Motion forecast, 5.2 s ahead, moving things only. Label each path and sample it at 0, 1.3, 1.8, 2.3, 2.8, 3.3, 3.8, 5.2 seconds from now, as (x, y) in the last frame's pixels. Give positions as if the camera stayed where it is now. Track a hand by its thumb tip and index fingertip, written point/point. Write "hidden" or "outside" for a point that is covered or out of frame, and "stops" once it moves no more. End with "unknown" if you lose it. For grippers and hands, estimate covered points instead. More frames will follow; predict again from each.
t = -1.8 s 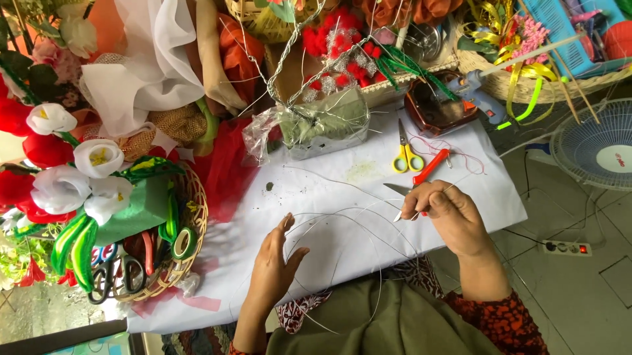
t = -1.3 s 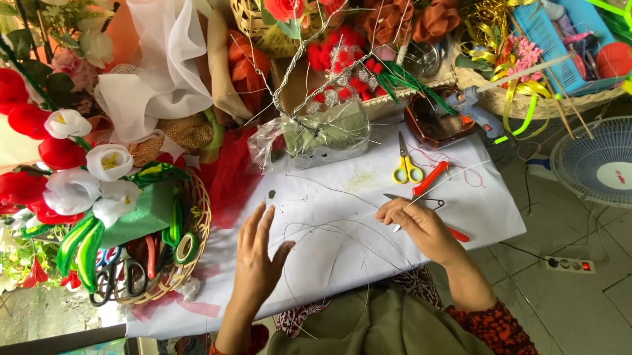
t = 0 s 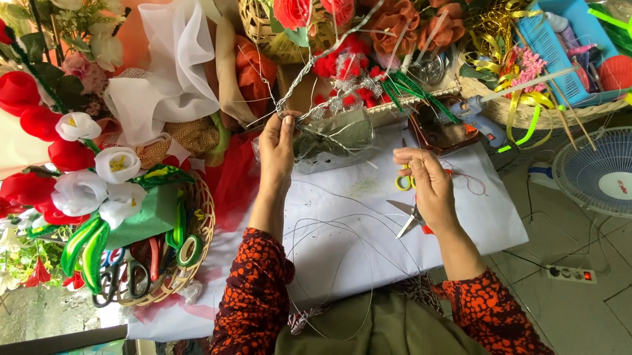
twisted silver wire tree: (291, 116) (292, 128) (288, 131) (287, 132) (291, 130) stops
short piece of thin wire: (410, 170) (405, 161) (402, 160) (400, 158) (402, 159) (406, 167) (409, 186) (401, 187)
left hand: (290, 115)/(302, 111) (287, 132)/(292, 127) (284, 135)/(290, 131) (286, 138)/(291, 134) (289, 135)/(293, 132) (290, 136)/(297, 134) (292, 136)/(300, 141) (295, 137)/(295, 129)
right hand: (416, 159)/(398, 156) (377, 169)/(373, 176) (379, 167)/(375, 177) (380, 167)/(369, 161) (379, 169)/(369, 169) (413, 165)/(398, 168) (422, 184)/(407, 176) (412, 196)/(400, 190)

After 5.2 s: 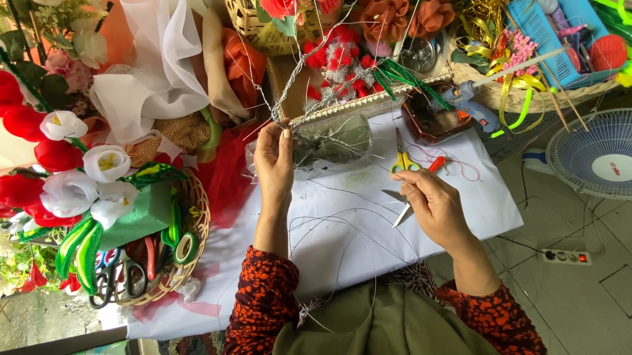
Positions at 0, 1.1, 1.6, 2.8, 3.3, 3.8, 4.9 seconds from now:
short piece of thin wire: (395, 177) (367, 199) (338, 198) (348, 200) (366, 191) (386, 133) (360, 102)
left hand: (286, 130)/(286, 122) (339, 197)/(348, 177) (326, 195)/(345, 190) (325, 191)/(343, 196) (338, 180)/(356, 183) (295, 156)/(280, 146) (297, 139)/(298, 129)
right hand: (406, 185)/(393, 179) (387, 201)/(373, 200) (371, 205)/(354, 200) (382, 206)/(366, 203) (385, 197)/(370, 193) (398, 134)/(384, 133) (375, 96)/(365, 104)

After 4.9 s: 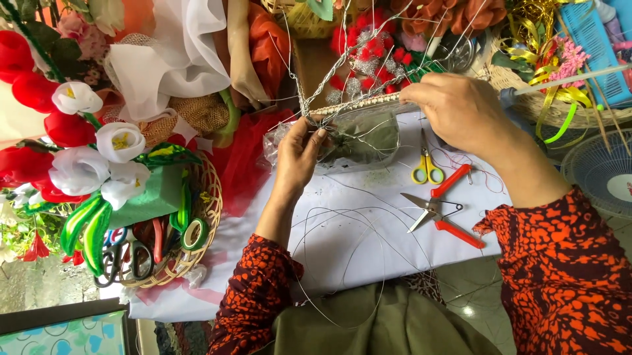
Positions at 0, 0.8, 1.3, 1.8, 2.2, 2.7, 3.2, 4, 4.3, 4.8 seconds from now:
short piece of thin wire: (400, 99) (394, 75) (376, 82) (382, 77) (379, 81) (371, 87) (352, 96) (360, 103) (363, 102) (370, 104)
right hand: (418, 93)/(405, 101) (429, 66)/(410, 76) (406, 63)/(403, 89) (417, 57)/(411, 81) (419, 63)/(406, 85) (412, 61)/(404, 94) (380, 72)/(383, 101) (385, 100)/(383, 109) (391, 100)/(379, 106) (398, 104)/(379, 109)

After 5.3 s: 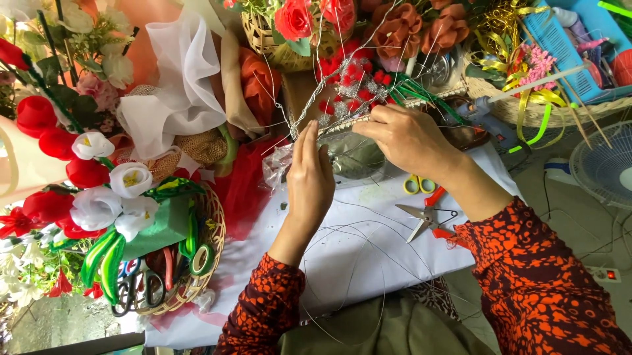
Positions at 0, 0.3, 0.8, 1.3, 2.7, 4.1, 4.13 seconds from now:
short piece of thin wire: (351, 128) (353, 129) (363, 129) (367, 134) (343, 101) (359, 117) (359, 117)
left hand: (323, 147)/(315, 123) (327, 134)/(323, 127) (328, 132)/(325, 131) (325, 132)/(323, 136) (322, 132)/(324, 142) (328, 132)/(324, 136) (329, 132)/(324, 132)
right hand: (374, 126)/(355, 129) (370, 129)/(358, 131) (387, 134)/(373, 130) (398, 144)/(384, 134) (357, 116)/(348, 91) (376, 124)/(365, 118) (377, 124)/(366, 118)

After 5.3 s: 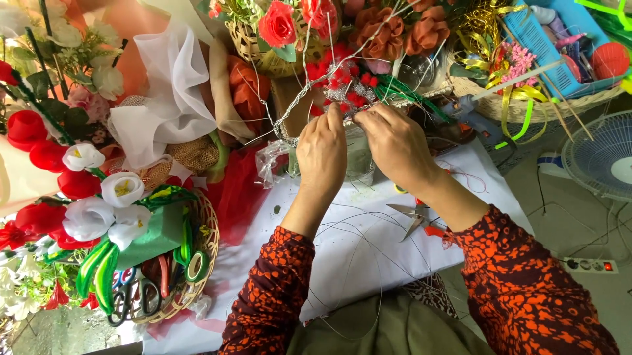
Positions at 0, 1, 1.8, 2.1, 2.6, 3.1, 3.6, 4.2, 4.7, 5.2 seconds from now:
short piece of thin wire: (352, 120) (352, 128) (350, 113) (353, 117) (350, 108) (355, 106) (373, 97) (383, 145) (370, 142) (365, 138)
left hand: (332, 127)/(331, 107) (346, 122)/(333, 124) (345, 123)/(335, 126) (344, 125)/(334, 127) (342, 126)/(337, 129) (345, 125)/(340, 127) (345, 124)/(339, 131) (342, 117)/(336, 123) (355, 117)/(335, 123) (355, 121)/(336, 124)
right hand: (364, 121)/(355, 119) (365, 153)/(353, 130) (363, 115)/(353, 103) (360, 125)/(362, 112) (361, 107)/(355, 102) (354, 106)/(355, 99) (387, 77)/(389, 84) (385, 147)/(374, 140) (387, 151)/(376, 139) (409, 183)/(402, 176)

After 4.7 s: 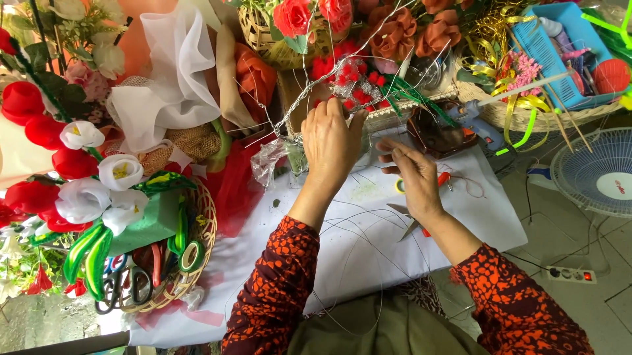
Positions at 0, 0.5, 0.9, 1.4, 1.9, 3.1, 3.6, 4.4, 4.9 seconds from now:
short piece of thin wire: (377, 141) (373, 136) (369, 126) (365, 114) (366, 113) (379, 133) (368, 117) stops
right hand: (395, 150)/(384, 138) (413, 184)/(406, 177) (378, 140)/(366, 99) (387, 103)/(377, 110) (365, 122)/(360, 87) (376, 129)/(379, 120) (374, 126)/(377, 105) (372, 103)/(388, 114) (367, 122)/(374, 112)

